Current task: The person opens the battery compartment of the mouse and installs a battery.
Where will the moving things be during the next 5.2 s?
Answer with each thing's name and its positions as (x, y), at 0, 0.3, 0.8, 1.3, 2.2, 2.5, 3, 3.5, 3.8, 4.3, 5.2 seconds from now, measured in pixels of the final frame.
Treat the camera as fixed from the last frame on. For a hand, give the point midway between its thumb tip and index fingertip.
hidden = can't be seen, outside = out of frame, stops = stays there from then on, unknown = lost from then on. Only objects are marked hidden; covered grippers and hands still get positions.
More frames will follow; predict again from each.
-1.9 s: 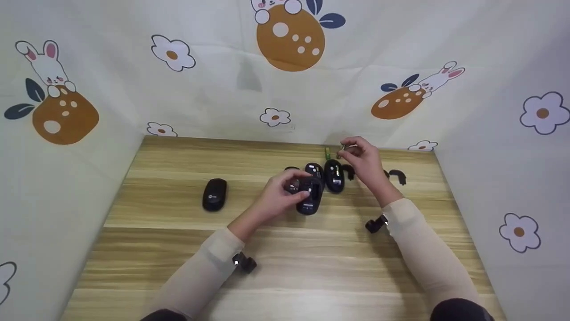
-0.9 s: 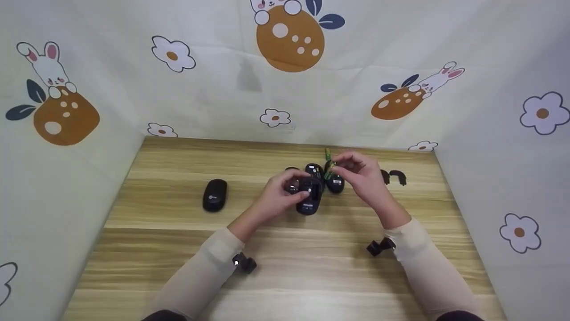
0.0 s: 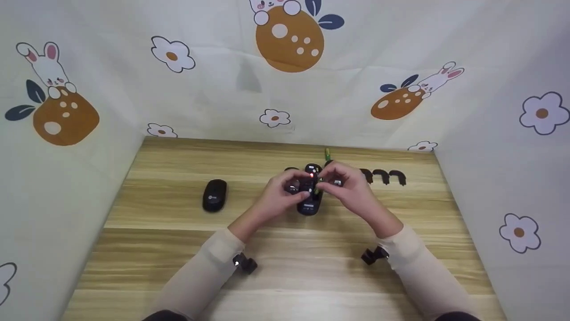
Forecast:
black wireless mouse: (310, 197) (309, 197) (308, 196) (309, 194) (309, 194) (307, 192) (302, 189) (294, 184) (287, 183) (279, 182) (272, 182)
green and gold battery: (318, 186) (317, 189) (315, 191) (315, 190) (315, 186) (313, 186) (308, 183) (300, 179) (293, 177) (284, 176) (277, 177)
left hand: (307, 188) (307, 188) (305, 187) (306, 186) (305, 185) (302, 182) (298, 180) (288, 187) (282, 187) (274, 185) (270, 187)
right hand: (315, 184) (311, 187) (310, 184) (309, 183) (308, 185) (306, 194) (300, 192) (292, 187) (285, 186) (276, 185) (268, 187)

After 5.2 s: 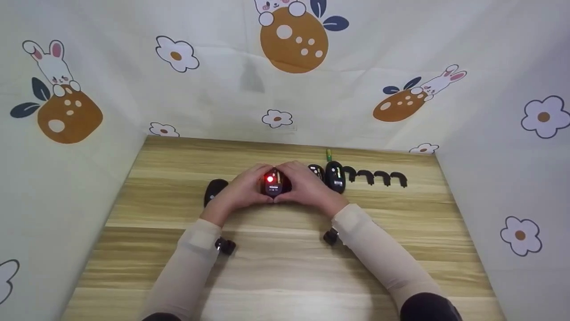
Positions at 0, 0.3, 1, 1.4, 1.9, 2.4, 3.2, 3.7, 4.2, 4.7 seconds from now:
black wireless mouse: (216, 193) (216, 193) (216, 193) (216, 193) (216, 193) (216, 193) (216, 194) (216, 195) (221, 192) (238, 187)
left hand: (272, 187) (272, 188) (270, 189) (270, 188) (254, 181) (229, 181) (214, 195) (211, 198) (216, 194) (233, 189)
right hand: (270, 187) (270, 188) (269, 189) (269, 188) (261, 187) (237, 194) (216, 197) (214, 199) (220, 195) (238, 189)

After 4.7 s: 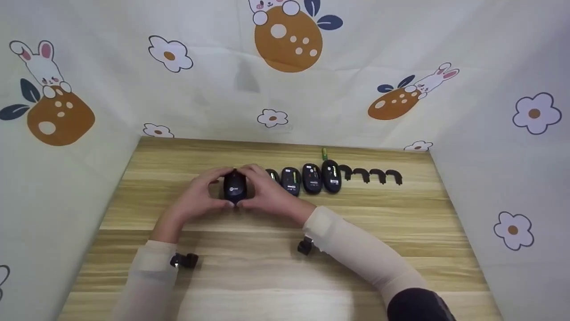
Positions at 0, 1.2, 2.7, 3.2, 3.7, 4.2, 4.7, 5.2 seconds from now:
black wireless mouse: (234, 187) (287, 191) (304, 192) (308, 191) (309, 191) (309, 191) (308, 200) (308, 202)
left hand: (229, 189) (283, 193) (301, 193) stops
right hand: (235, 189) (286, 194) (304, 196) (306, 194) stops

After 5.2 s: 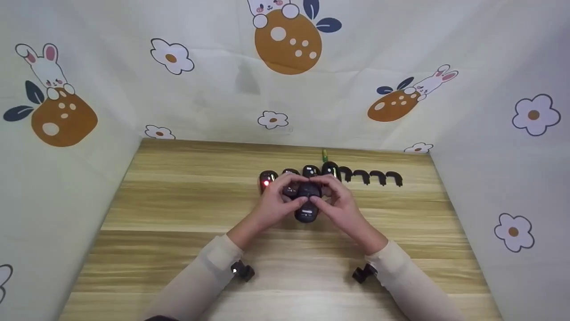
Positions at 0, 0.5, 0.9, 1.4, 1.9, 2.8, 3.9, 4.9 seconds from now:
black battery cover: (309, 193) (309, 194) (309, 194) (308, 194) (308, 194) (310, 190) (332, 172) (372, 171)
right hand: (307, 192) (307, 195) (307, 194) (307, 194) (306, 195) (307, 192) (331, 175) (371, 173)

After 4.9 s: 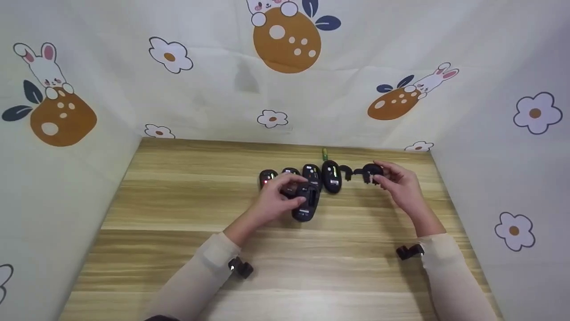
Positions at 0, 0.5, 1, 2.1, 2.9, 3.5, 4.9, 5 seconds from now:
black battery cover: (372, 170) (391, 169) (405, 169) (411, 175) stops
right hand: (371, 172) (389, 170) (407, 171) (414, 177) (415, 180) (414, 171) (329, 152) (326, 152)

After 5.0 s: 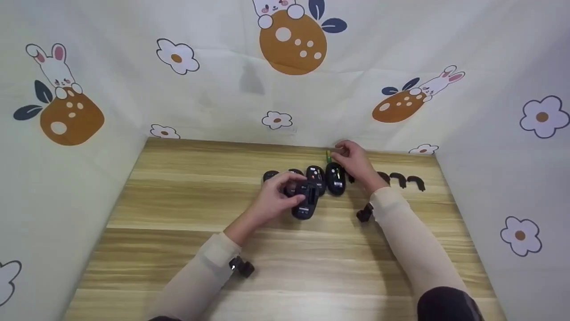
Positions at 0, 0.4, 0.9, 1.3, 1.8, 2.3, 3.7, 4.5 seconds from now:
green and gold battery: (329, 156) (328, 155) (328, 153) (327, 155) (328, 154) (329, 151) (327, 179) (314, 192)
right hand: (330, 153) (324, 153) (323, 156) (323, 157) (324, 157) (327, 155) (322, 178) (309, 189)

